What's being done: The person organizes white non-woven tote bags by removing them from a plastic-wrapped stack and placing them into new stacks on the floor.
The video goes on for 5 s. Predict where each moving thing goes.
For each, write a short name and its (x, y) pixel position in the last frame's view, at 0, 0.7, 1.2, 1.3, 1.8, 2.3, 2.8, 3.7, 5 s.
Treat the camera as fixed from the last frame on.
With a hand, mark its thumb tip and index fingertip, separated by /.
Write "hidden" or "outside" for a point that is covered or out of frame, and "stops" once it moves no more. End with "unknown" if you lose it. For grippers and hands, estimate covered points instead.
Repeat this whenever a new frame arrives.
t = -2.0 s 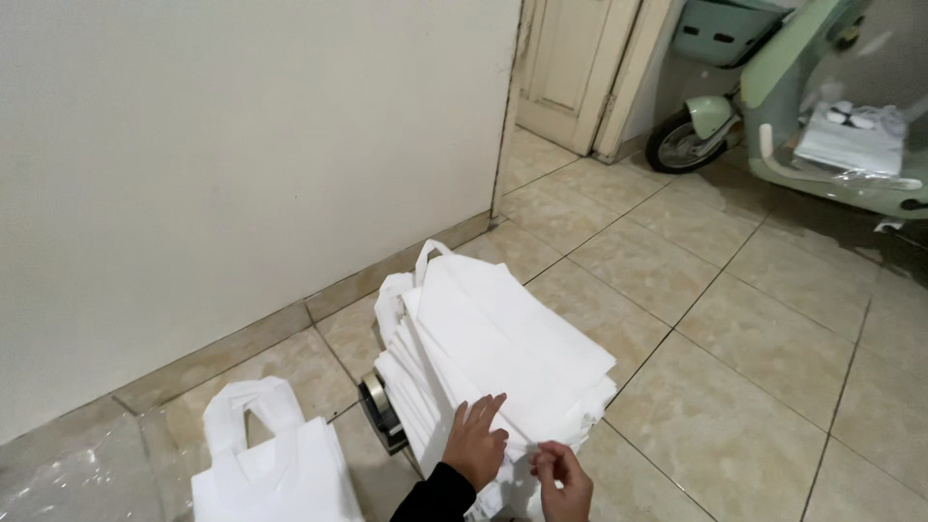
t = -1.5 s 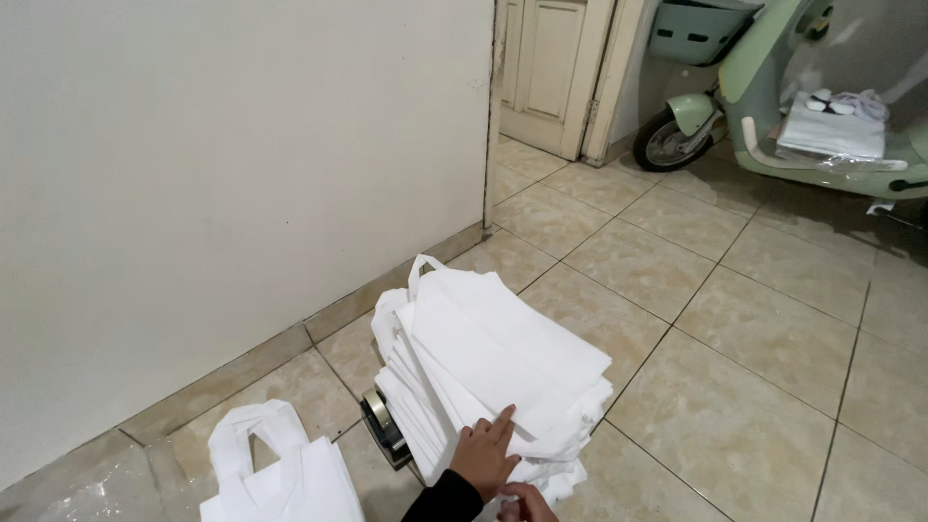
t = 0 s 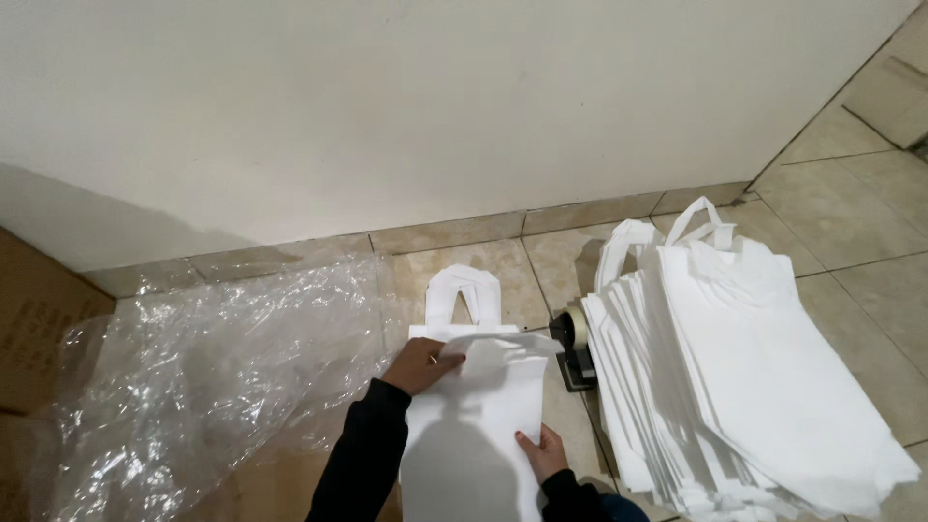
white tote bag: (476, 421) (474, 416) (481, 401) (478, 397) (470, 402) (469, 395) (477, 391) (477, 388) (487, 379)
left hand: (462, 366)/(435, 375) (449, 364)/(462, 360) (458, 310)/(457, 296) (449, 328)/(449, 316) (455, 419)/(452, 416) (477, 410)/(480, 378) (476, 374)/(491, 322) (458, 317)/(442, 294) (499, 307)/(474, 279)
right hand: (520, 442)/(518, 434) (517, 436)/(530, 434) (518, 423)/(524, 422) (520, 411)/(522, 412) (506, 398)/(530, 377) (508, 400)/(515, 384) (509, 401)/(516, 384) (510, 401)/(517, 383) (517, 417)/(524, 400)

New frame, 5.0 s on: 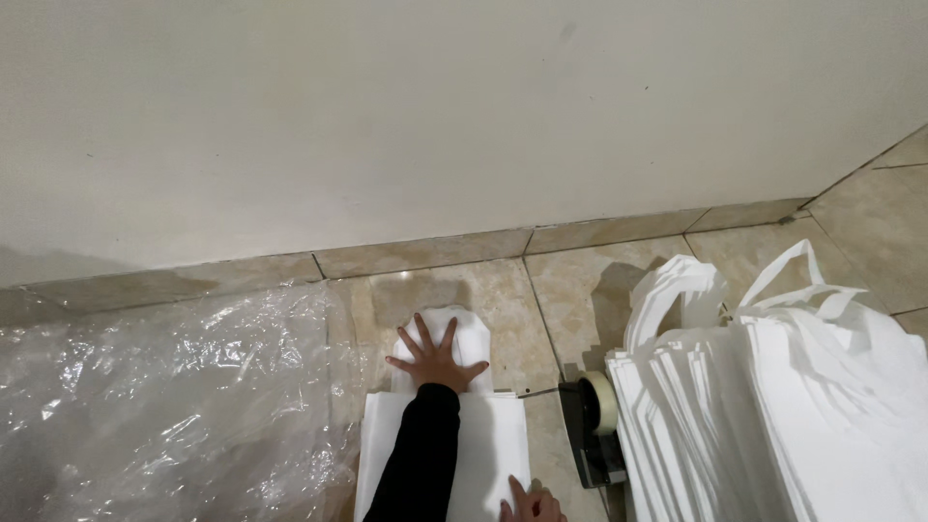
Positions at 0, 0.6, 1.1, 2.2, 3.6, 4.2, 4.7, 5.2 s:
small stack of white tote bags: (467, 452) (467, 452) (437, 506) outside outside outside outside outside
white tote bag: (467, 457) (465, 475) (438, 502) hidden hidden hidden hidden hidden
left hand: (489, 373)/(454, 327) (478, 381)/(446, 337) (404, 465)/(378, 387) (393, 503)/(376, 439) (380, 493)/(386, 455) outside outside outside
right hand: (505, 512)/(516, 487) (515, 513)/(518, 488) (489, 457)/(507, 397) (496, 496)/(500, 440) outside/(451, 514) outside outside outside

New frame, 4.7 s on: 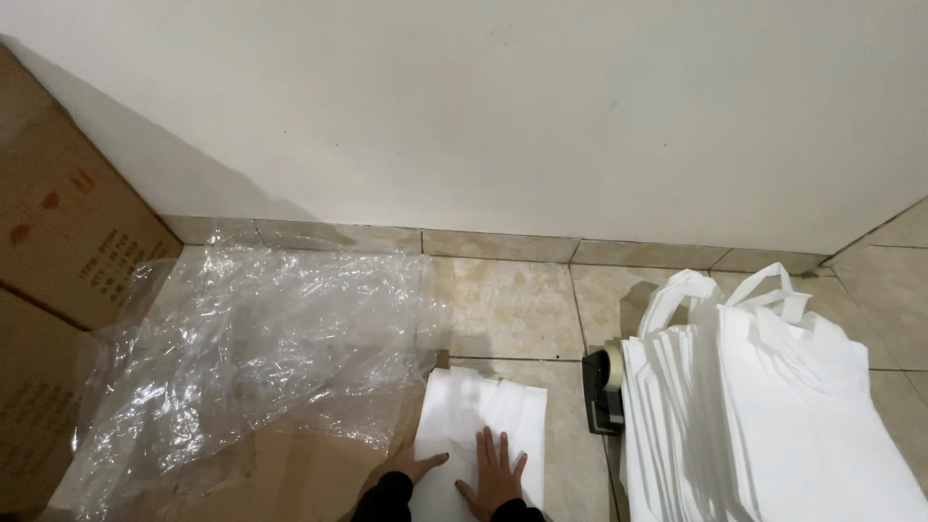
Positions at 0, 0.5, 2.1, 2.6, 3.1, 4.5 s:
small stack of white tote bags: (476, 442) (493, 422) (527, 333) stops
white tote bag: (812, 421) (812, 421) (812, 421) (812, 421) (806, 451) (428, 483)
left hand: (448, 465)/(424, 440) (455, 477)/(440, 455) (507, 378)/(478, 354) outside outside outside/(348, 488)
right hand: (457, 488)/(483, 442) (473, 460)/(503, 420) unknown

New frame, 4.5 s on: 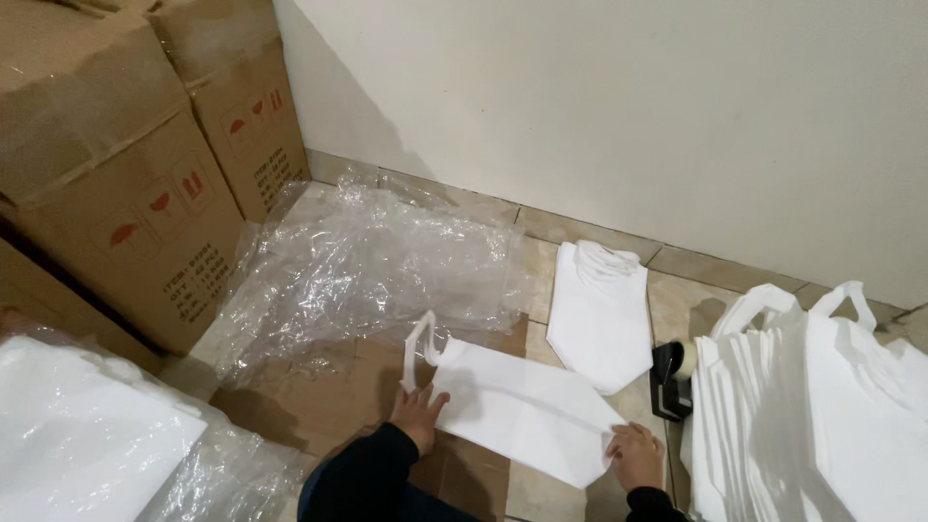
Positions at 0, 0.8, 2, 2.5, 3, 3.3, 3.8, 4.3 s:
white tote bag: (519, 410) (529, 436) (751, 487) (751, 487) (751, 487) (751, 487) (751, 487) hidden
white tote bag: (873, 428) (873, 428) (873, 428) (890, 465) (896, 487) outside (562, 381) (523, 439)
left hand: (427, 445)/(444, 400) (465, 468)/(457, 398) outside/(897, 519) (811, 491)/(861, 491) (820, 497)/(866, 493) (781, 469)/(805, 472) (448, 380)/(461, 356) (456, 469)/(440, 437)
right hand: (621, 466)/(611, 468) (571, 499)/(602, 445) outside outside outside outside (728, 458)/(709, 461) (601, 491)/(593, 496)

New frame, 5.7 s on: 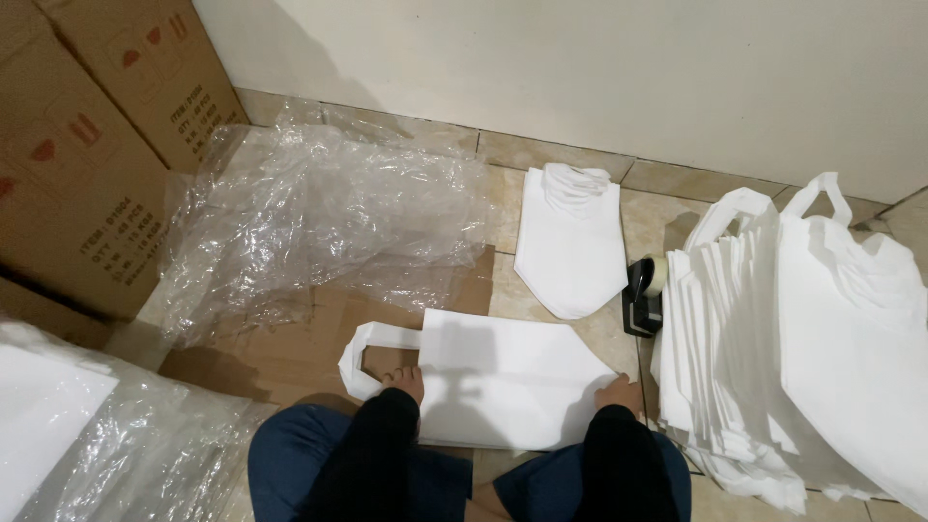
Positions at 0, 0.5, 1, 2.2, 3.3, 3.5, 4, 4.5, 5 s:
white tote bag: (505, 381) (506, 371) (512, 367) (582, 355) hidden hidden hidden hidden hidden
white tote bag: (858, 355) (858, 355) (858, 355) (842, 413) (512, 369) (510, 367) (506, 367) (523, 372) (556, 392)
white tote bag: hidden hidden hidden (852, 341) (852, 341) (852, 341) (852, 341) (852, 341) (826, 343)
left hand: (420, 384)/(417, 373) (412, 387)/(413, 364) (415, 396)/(414, 362) (764, 400)/(794, 402) (409, 427)/(419, 375) (414, 438)/(416, 361) (418, 387)/(424, 361) (491, 438)/(517, 376) (774, 448)/(826, 418)
right hand: (608, 394)/(625, 381) (605, 393)/(614, 372) (605, 391)/(626, 369) outside (598, 418)/(599, 398) (595, 411)/(607, 384) (589, 406)/(604, 374) (653, 390)/(664, 368) (841, 468)/(854, 436)

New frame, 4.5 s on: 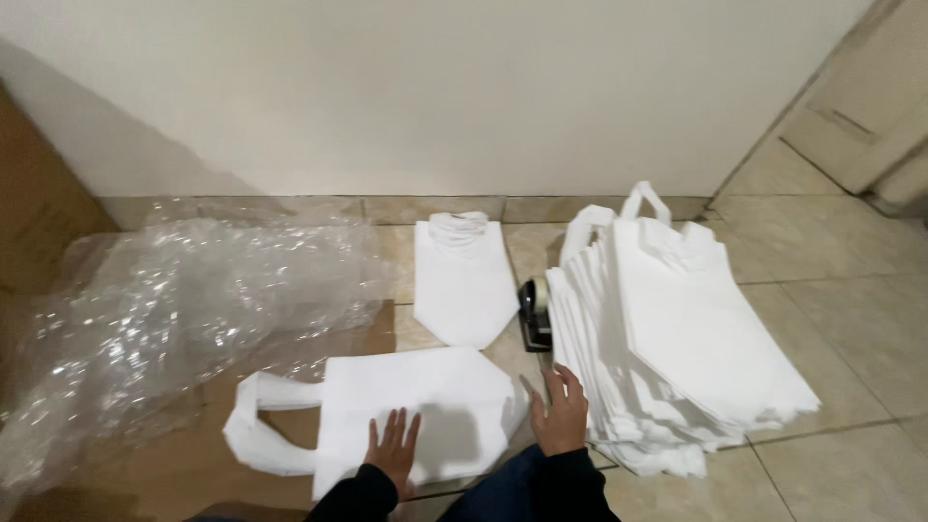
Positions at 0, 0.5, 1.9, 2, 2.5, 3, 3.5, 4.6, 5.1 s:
white tote bag: (418, 416) (440, 426) (440, 426) (440, 426) hidden hidden hidden hidden hidden
white tote bag: (699, 322) (686, 326) (484, 367) (455, 351) (423, 416) stops
left hand: (416, 495)/(418, 421) (647, 428)/(674, 389) (369, 424)/(396, 390) (314, 406)/(340, 360) (316, 493)/(326, 447) (322, 502)/(338, 436) (312, 474)/(332, 439) (321, 521)/(330, 440) (408, 474)/(424, 426)
right hand: (541, 402)/(545, 379) (701, 430)/(701, 399) (563, 380)/(577, 388) (557, 371)/(566, 376) (509, 439)/(506, 431) (507, 422)/(519, 401) (517, 426)/(527, 399) (510, 425)/(524, 402) (586, 404)/(593, 385)

